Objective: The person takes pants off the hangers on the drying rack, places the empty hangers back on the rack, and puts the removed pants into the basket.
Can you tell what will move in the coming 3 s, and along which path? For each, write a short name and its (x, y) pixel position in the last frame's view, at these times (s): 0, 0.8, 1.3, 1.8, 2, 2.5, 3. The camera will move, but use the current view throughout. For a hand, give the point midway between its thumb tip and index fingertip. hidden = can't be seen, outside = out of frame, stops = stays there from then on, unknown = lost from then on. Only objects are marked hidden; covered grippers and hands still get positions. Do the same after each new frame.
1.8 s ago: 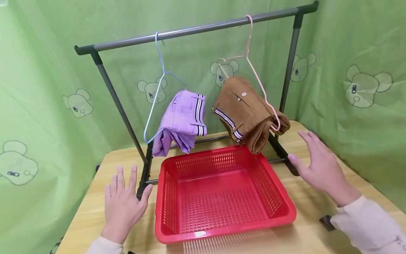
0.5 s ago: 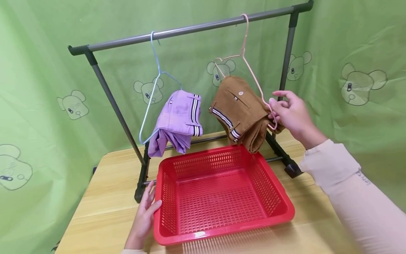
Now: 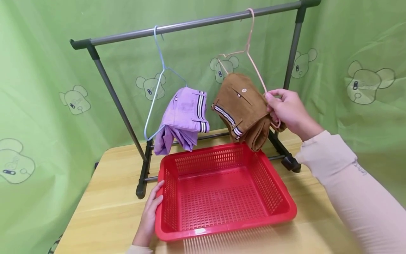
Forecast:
pink hanger: (247, 53) (248, 53) (252, 52) (254, 47) (256, 46) (259, 44) (260, 44)
right hand: (273, 97) (274, 94) (278, 94) (282, 92) (285, 92) (288, 93) (294, 94)

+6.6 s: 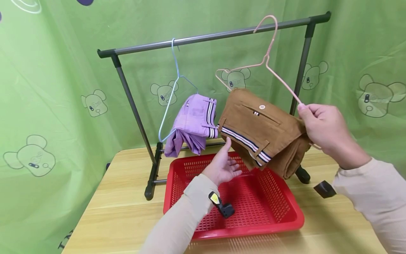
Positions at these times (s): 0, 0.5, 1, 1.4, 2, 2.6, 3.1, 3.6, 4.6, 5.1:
brown pants: (263, 132) (261, 132) (262, 134) (261, 134) (262, 135) (263, 135) (265, 134) (272, 130) (265, 131) (261, 131)
pink hanger: (266, 66) (262, 67) (261, 68) (262, 67) (263, 67) (265, 68) (269, 65) (277, 57) (272, 66) (272, 67)
left hand: (239, 149) (244, 144) (253, 141) (255, 139) (259, 135) (260, 132) (264, 133) (268, 129) (264, 129) (262, 129)
right hand: (306, 114) (303, 114) (303, 113) (304, 113) (306, 113) (309, 113) (312, 112) (321, 110) (313, 115) (311, 121)

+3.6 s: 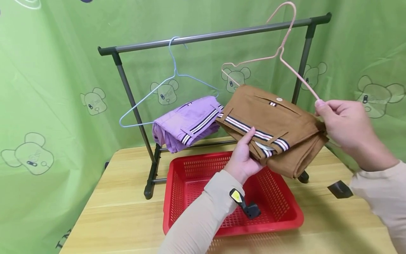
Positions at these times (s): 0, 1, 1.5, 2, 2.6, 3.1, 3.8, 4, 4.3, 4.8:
brown pants: (273, 130) (266, 130) (263, 130) (257, 129) (255, 127) (254, 126) (253, 126) (253, 126) stops
pink hanger: (280, 57) (274, 65) (274, 66) (264, 74) (263, 75) (263, 77) (265, 79) stops
left hand: (269, 128) (265, 128) (263, 129) (259, 127) (256, 124) (255, 123) (253, 124) (252, 124) stops
right hand: (322, 110) (314, 115) (312, 121) (313, 126) (314, 127) (313, 128) (312, 130) (311, 130) stops

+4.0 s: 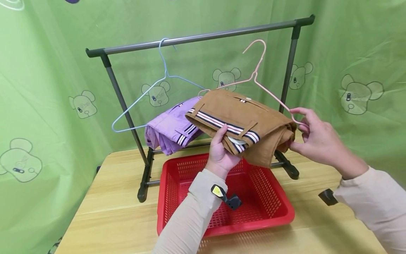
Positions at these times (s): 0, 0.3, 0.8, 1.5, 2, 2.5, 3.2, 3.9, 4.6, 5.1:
brown pants: (243, 126) (241, 125) (240, 124) (238, 123) (235, 121) (236, 121) (233, 122) (239, 130) (243, 139) (246, 145)
pink hanger: (254, 80) (255, 80) (255, 81) (255, 80) (256, 81) (258, 81) (261, 85) (259, 86) (256, 86) (259, 84)
left hand: (242, 123) (241, 122) (239, 123) (235, 123) (231, 122) (231, 121) (229, 120) (231, 124) (232, 129) (236, 134)
right hand: (299, 128) (297, 128) (296, 129) (296, 128) (295, 128) (297, 128) (301, 123) (304, 126) (304, 117) (306, 117)

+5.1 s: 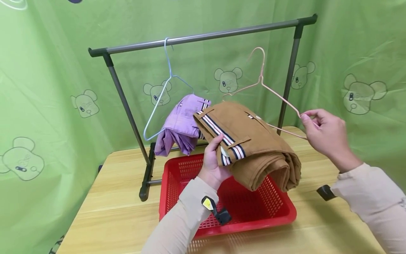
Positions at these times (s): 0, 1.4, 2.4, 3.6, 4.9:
brown pants: (249, 145) (247, 160) (245, 169) (235, 178) (227, 182)
left hand: (239, 134) (239, 144) (240, 151) (233, 168) (217, 177)

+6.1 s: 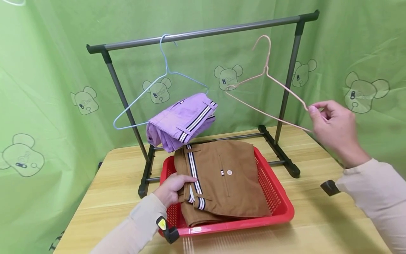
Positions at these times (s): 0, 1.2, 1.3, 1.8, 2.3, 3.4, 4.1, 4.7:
pink hanger: (266, 75) (266, 74) (266, 74) (267, 74) (265, 73) (265, 65) (270, 51) (270, 45)
left hand: (206, 177) (189, 165) (188, 160) (216, 164) (222, 166) (229, 178) (228, 183) (229, 187)
right hand: (317, 110) (316, 109) (316, 110) (316, 110) (316, 109) (315, 104) (320, 92) (318, 86)

